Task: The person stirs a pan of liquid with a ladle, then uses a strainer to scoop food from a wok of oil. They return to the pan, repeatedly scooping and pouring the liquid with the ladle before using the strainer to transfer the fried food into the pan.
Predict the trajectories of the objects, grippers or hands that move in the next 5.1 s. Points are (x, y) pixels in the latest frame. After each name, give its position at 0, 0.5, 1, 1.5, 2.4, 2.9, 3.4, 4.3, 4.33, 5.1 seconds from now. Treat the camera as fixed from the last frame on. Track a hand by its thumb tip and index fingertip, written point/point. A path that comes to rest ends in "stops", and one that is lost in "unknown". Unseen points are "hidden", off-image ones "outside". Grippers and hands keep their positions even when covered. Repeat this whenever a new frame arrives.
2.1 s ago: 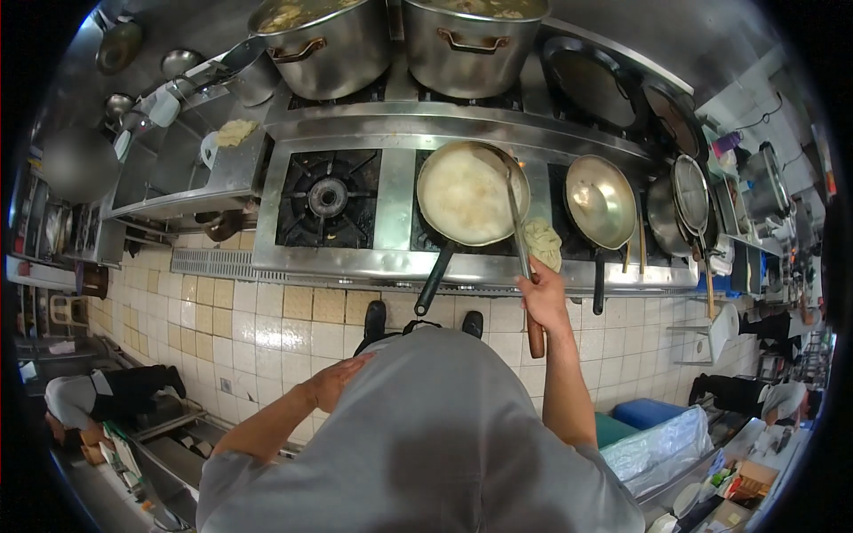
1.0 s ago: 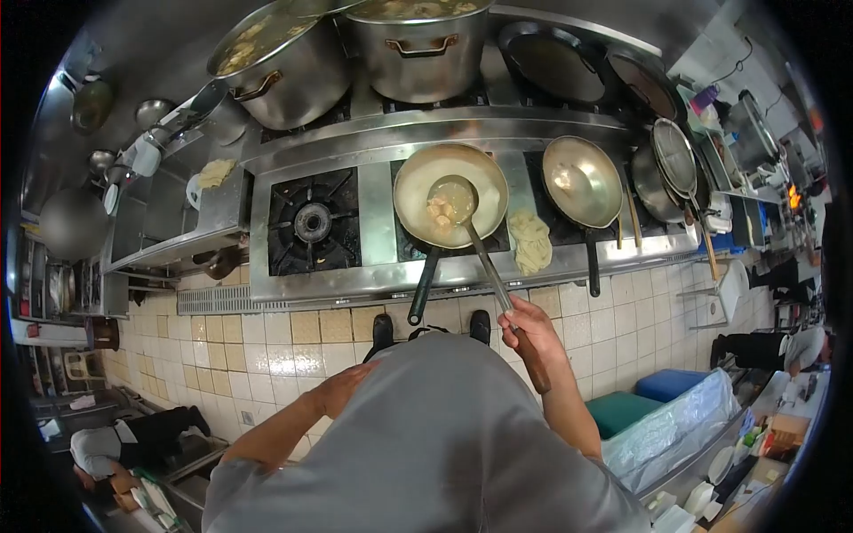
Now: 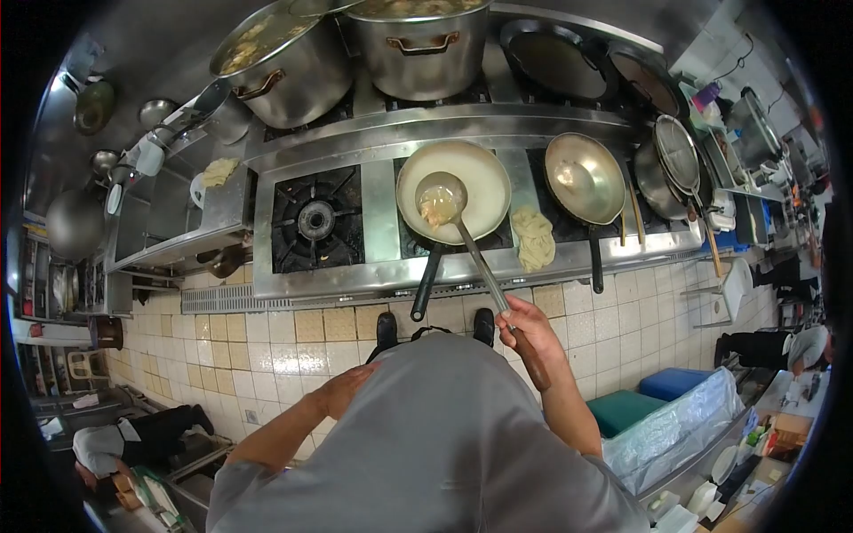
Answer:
long steel ladle with wooden handle: (480, 261) (477, 265) (475, 261) (483, 267) (483, 275) (499, 241) (448, 202) (374, 225) (371, 230) (378, 231)
left hand: (376, 411)/(387, 372) (376, 411)/(385, 368) (371, 409)/(386, 365) (389, 258)/(392, 238) (434, 230)/(432, 233) (357, 255)/(353, 244) (287, 347)/(288, 345) (288, 333)/(285, 333) (289, 330)/(286, 331) (367, 348)/(361, 351)
right hand: (506, 312)/(495, 296) (498, 321)/(490, 296) (504, 315)/(494, 290) (511, 336)/(503, 306) (516, 350)/(507, 320) (527, 315)/(531, 284) (436, 268)/(438, 255) (356, 310)/(357, 298) (357, 319)/(356, 310) (505, 473)/(497, 481)

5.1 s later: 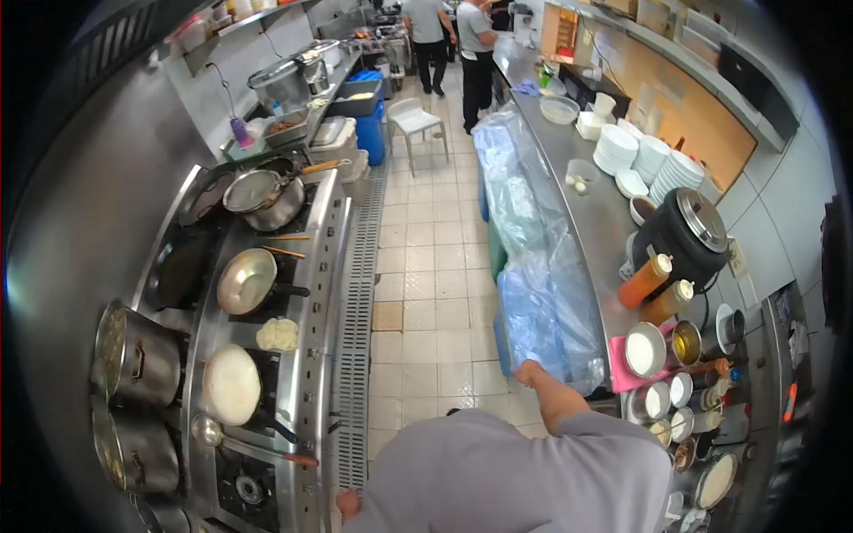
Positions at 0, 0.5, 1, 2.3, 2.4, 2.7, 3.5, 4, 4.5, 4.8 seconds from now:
long steel ladle with wooden handle: (253, 448) (253, 448) (253, 448) (253, 448) (253, 448) (253, 448) (234, 463) (110, 455) (113, 449) (99, 445)
left hand: (350, 485)/(352, 491) (367, 477)/(367, 477) (408, 499)/(411, 503) (353, 499)/(354, 502) (343, 498)/(344, 500) (330, 496)/(327, 497) outside outside outside outside
right hand: (509, 373)/(521, 381) (500, 391)/(509, 393) (530, 384)/(527, 379) (464, 402)/(465, 395) (449, 405)/(452, 400) (408, 425)/(415, 424) (278, 492)/(288, 491) (125, 489)/(123, 485) (110, 472)/(111, 474) (92, 465)/(93, 464)

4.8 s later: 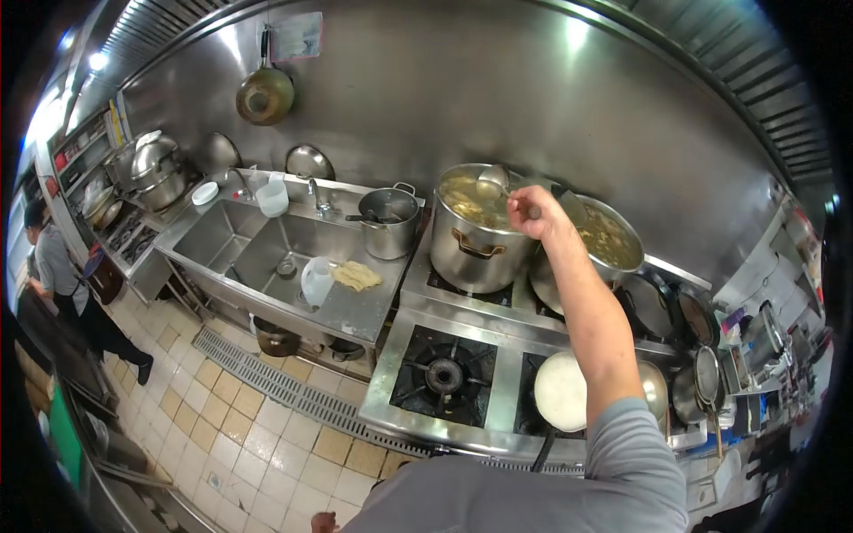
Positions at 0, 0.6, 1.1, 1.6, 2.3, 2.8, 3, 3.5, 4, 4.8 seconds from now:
long steel ladle with wooden handle: (508, 193) (590, 227) (597, 418) (637, 429) outside outside outside outside outside outside
left hand: (339, 519)/(334, 516) (331, 496)/(329, 495) (342, 468)/(340, 471) (405, 489)/(401, 487) outside/(425, 532) (451, 521)/(446, 521) outside/(425, 532) (456, 532)/(447, 532) outside outside
right hand: (514, 194)/(517, 197) (630, 245)/(600, 242) (603, 454)/(598, 445) (624, 503)/(630, 486) outside outside outside outside stops

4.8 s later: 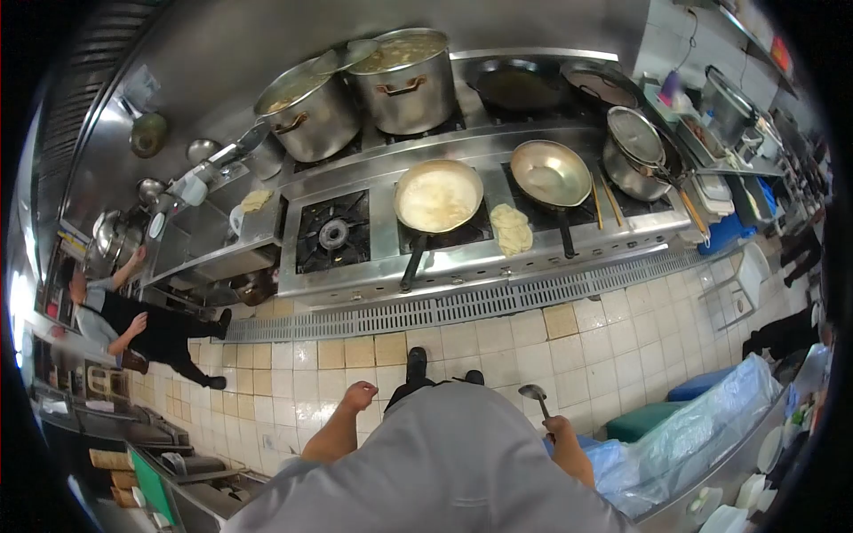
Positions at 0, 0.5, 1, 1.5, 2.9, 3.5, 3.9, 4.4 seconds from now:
long steel ladle with wooden handle: (545, 413) (543, 412) (546, 414) (544, 414) (552, 443) (538, 395) (542, 414) (535, 425)
right hand: (545, 423)/(546, 430) (544, 420)/(547, 428) (546, 423)/(548, 430) (546, 424)/(548, 432) (543, 456)/(547, 462) (538, 407)/(543, 418) (537, 423)/(544, 433) (536, 448)/(541, 453)

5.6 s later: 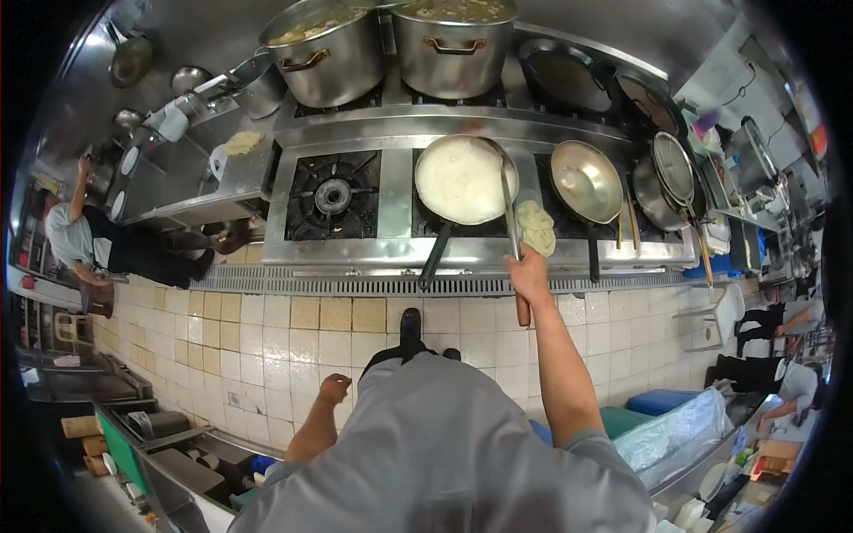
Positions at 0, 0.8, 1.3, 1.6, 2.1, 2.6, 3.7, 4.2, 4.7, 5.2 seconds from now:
long steel ladle with wooden handle: (510, 220) (485, 224) (510, 205) (491, 202) (462, 219) (486, 222) (486, 222) (473, 239) (477, 248) (483, 247)
left hand: (351, 382)/(349, 381) (340, 300)/(337, 303) (338, 307)/(335, 311) (337, 313)/(335, 317) (338, 318)/(335, 321) (342, 309)/(340, 312) (349, 306)/(345, 309) (393, 234)/(393, 227) (427, 206)/(426, 198) (441, 200)/(439, 203)
right hand: (510, 258)/(514, 250) (496, 260)/(486, 259) (502, 256)/(503, 253) (487, 246)/(488, 246) (480, 249)/(468, 249) (494, 261)/(486, 259) (500, 271)/(492, 267) (484, 298)/(479, 287) (486, 314)/(482, 297) (493, 313)/(488, 297)

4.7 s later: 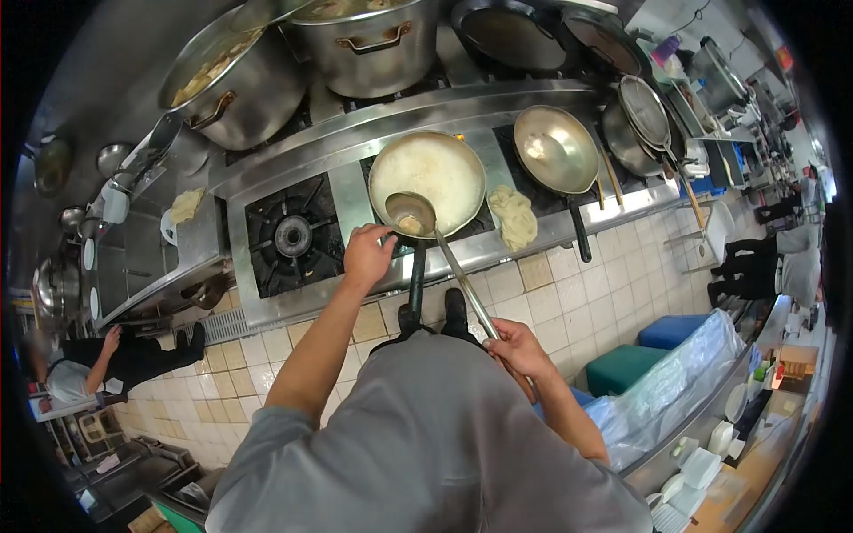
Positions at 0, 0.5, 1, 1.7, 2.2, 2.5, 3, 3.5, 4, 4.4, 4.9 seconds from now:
long steel ladle with wooden handle: (460, 276) (465, 274) (489, 227) (457, 249) (467, 253) (480, 248) (476, 236) (508, 193) (501, 214) (514, 235) (511, 257)
left hand: (393, 239)/(390, 229) (406, 223)/(405, 225) (323, 259)/(316, 249) (338, 381)/(338, 383) (341, 340)/(336, 338) (340, 359)/(337, 358) (344, 352)/(340, 351) (343, 356)/(339, 354) (343, 360)/(340, 359) (346, 361)/(343, 360) (348, 354)/(345, 353)
right hand: (486, 344)/(477, 326) (493, 343)/(483, 324) (510, 287)/(512, 265) (485, 277)/(471, 276) (504, 293)/(486, 291) (510, 289)/(493, 285) (506, 289)/(493, 280) (523, 285)/(517, 253) (524, 279)/(521, 260) (539, 298)/(536, 288) (535, 309)/(531, 297)

